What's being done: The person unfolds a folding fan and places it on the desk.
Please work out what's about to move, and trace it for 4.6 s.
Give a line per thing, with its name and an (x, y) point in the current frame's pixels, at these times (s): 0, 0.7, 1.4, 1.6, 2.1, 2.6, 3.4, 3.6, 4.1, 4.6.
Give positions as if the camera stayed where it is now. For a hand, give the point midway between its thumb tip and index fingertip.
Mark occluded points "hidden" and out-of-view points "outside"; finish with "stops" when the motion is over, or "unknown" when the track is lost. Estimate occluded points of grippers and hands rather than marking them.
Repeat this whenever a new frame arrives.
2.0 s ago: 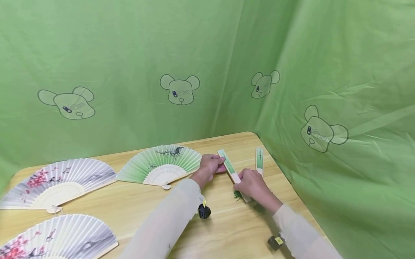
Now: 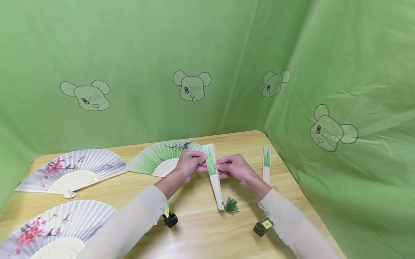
green folding fan with tassel: (214, 177) (206, 172) (203, 169) (202, 169) (201, 168) (198, 167) (194, 165) stops
left hand: (218, 155) (208, 156) (197, 154) (195, 155) (191, 155) (185, 156) (175, 158) (174, 158) (171, 161) (168, 166)

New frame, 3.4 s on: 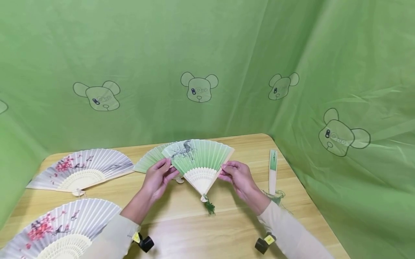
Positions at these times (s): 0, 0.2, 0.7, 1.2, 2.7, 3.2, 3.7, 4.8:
green folding fan with tassel: (200, 167) (200, 167) (198, 166) (197, 167) (192, 167) (191, 166) (189, 164) (187, 166)
left hand: (181, 159) (180, 159) (177, 162) (174, 167) (164, 173) unknown
right hand: (233, 166) (233, 166) (234, 166) (235, 167) (233, 168) (233, 169) (233, 170) (233, 174)

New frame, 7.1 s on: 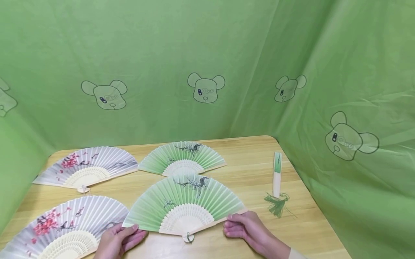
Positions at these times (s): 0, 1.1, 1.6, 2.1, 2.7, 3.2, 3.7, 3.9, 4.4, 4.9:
green folding fan with tassel: (186, 204) (188, 211) (189, 213) (189, 214) (188, 214) (195, 213) stops
left hand: (150, 224) (154, 235) (156, 237) (153, 241) (155, 234) (169, 211) (191, 197) (199, 189) (217, 173) (232, 165)
right hand: (236, 218) (241, 223) (243, 223) (239, 226) (241, 223) (251, 206) (264, 192) (268, 188) (277, 179) (284, 177)

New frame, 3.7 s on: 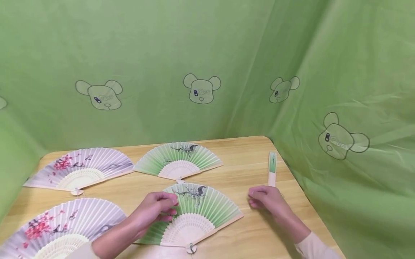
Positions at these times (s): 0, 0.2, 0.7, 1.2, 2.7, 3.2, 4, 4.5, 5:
green folding fan with tassel: (272, 174) (272, 174) (272, 174) (272, 175) (270, 175) (265, 173) (258, 172) (253, 173) (252, 174)
left hand: (188, 197) (196, 189) (214, 173) (229, 165) (248, 163) (247, 163) (253, 160) (251, 157) (250, 156)
right hand: (260, 191) (263, 187) (272, 179) (279, 176) (279, 183) (274, 181) (270, 181) (266, 183) (264, 181)

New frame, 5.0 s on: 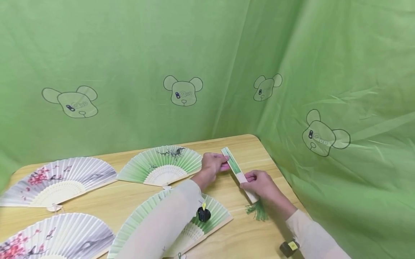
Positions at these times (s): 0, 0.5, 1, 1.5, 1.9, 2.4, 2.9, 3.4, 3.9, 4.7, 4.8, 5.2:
green folding fan with tassel: (239, 175) (234, 174) (228, 175) (220, 177) (213, 179) (201, 183) (190, 190) (180, 198) (174, 199) (173, 195) stops
left hand: (238, 157) (234, 155) (227, 155) (220, 155) (213, 156) (201, 158) (190, 165) (179, 173) (175, 176) (168, 175) stops
right hand: (252, 181) (248, 177) (242, 178) (235, 179) (227, 182) (216, 187) (204, 195) (193, 203) (189, 206) (190, 203) (191, 203) (193, 201)

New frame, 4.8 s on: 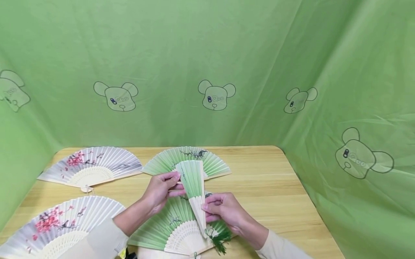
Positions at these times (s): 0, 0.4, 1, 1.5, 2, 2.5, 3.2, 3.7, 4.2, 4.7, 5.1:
green folding fan with tassel: (195, 194) (196, 192) (198, 189) (198, 187) (199, 185) (199, 183) (200, 182) (201, 180) (200, 178) (202, 175) (202, 174)
left hand: (192, 174) (190, 174) (187, 174) (184, 174) (182, 176) (180, 178) (178, 182) (175, 183) (172, 184) stops
right hand: (212, 205) (214, 203) (218, 200) (220, 198) (222, 197) (224, 195) (227, 195) (228, 195) (229, 193) (231, 192) (233, 192)

